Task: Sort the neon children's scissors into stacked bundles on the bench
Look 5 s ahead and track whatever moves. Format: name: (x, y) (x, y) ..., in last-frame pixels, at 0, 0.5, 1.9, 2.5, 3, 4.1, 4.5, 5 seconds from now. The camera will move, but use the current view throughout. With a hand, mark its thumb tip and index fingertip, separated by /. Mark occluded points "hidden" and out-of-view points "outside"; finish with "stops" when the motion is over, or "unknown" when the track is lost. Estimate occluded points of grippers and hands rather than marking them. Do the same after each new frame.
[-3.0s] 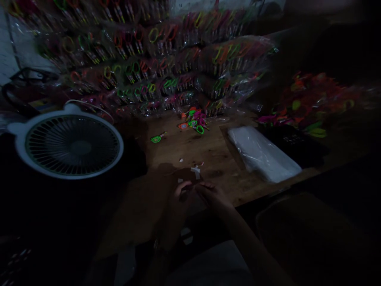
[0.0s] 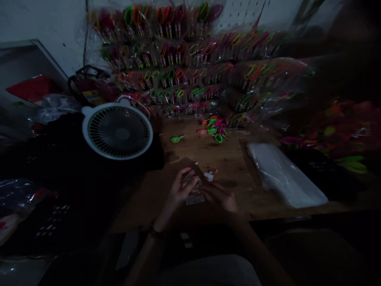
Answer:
tan adhesive bandage with yellow pad: (199, 188) (203, 191) (203, 192) (210, 212) (212, 217) (211, 220) (213, 219) (216, 215)
left hand: (197, 180)/(191, 170) (202, 191)/(194, 170) (200, 194)/(189, 173) (207, 214)/(198, 181) (210, 222)/(198, 188) (206, 225)/(205, 194) (209, 227)/(206, 195) (216, 225)/(208, 193)
right hand: (203, 192)/(197, 188) (205, 188)/(202, 188) (215, 211)/(205, 194) (220, 220)/(212, 210) (223, 226)/(212, 215) (222, 229)/(211, 218) (224, 229)/(214, 217) (224, 227)/(215, 216)

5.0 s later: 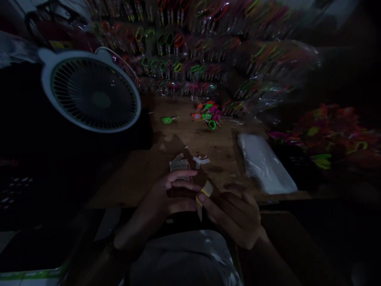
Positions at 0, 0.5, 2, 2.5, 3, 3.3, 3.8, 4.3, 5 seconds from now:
tan adhesive bandage with yellow pad: (202, 196) (202, 206) (212, 188) (207, 188) (205, 188) (202, 188) (197, 201) (191, 217) (199, 226)
left hand: (201, 205)/(197, 174) (203, 206)/(204, 182) (213, 190)/(207, 175) (208, 178)/(205, 165) (205, 176)/(201, 164) (201, 162)/(207, 163) (204, 225)/(222, 210) (200, 230)/(207, 186) (204, 212)/(205, 191)
right hand: (208, 207)/(201, 197) (208, 211)/(203, 208) (214, 204)/(203, 194) (215, 202)/(199, 196) (216, 203)/(197, 197) (216, 203)/(198, 196) (218, 218)/(205, 213) (217, 220)/(198, 216) (242, 243)/(204, 246)

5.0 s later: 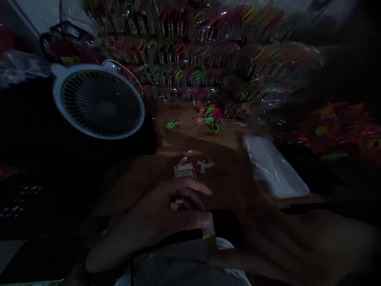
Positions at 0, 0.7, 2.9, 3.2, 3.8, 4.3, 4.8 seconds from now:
white and red paper bandage packet: (185, 172) (185, 172) (185, 172) (185, 172) (190, 178) (192, 168) (199, 184)
tan adhesive bandage with yellow pad: (208, 234) hidden (216, 190) (235, 171) (209, 158) (218, 149) (217, 149)
left hand: (213, 219)/(212, 196) (227, 225)/(227, 211) (228, 225)/(229, 221) (188, 179)/(183, 162) (191, 162)/(191, 162) (197, 163)/(196, 161) (204, 176)/(202, 163)
right hand: (255, 253)/(214, 256) (240, 219)/(213, 226) (237, 240)/(211, 193) (247, 190)/(233, 172) (200, 171)/(205, 157) (204, 169)/(215, 148) (208, 173)/(214, 151)

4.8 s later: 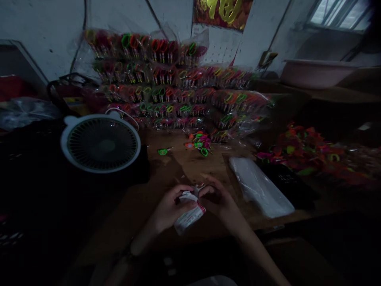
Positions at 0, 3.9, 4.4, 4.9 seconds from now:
white and red paper bandage packet: (189, 214) hidden hidden (198, 184)

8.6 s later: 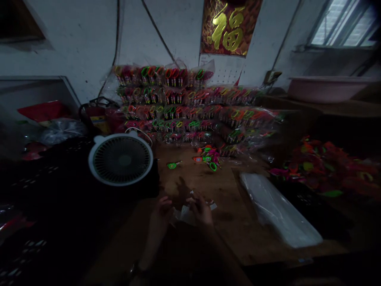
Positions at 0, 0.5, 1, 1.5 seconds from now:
white and red paper bandage packet: (185, 214) (164, 211) stops
tan adhesive bandage with yellow pad: (194, 195) (190, 203) (206, 202) hidden
left hand: (171, 207)/(166, 198) (189, 215)/(187, 212) (184, 213)/(180, 207) (184, 217)/(181, 210)
right hand: (191, 201)/(192, 190) (189, 212)/(185, 200) (191, 214)/(204, 196) (210, 207)/(210, 194)

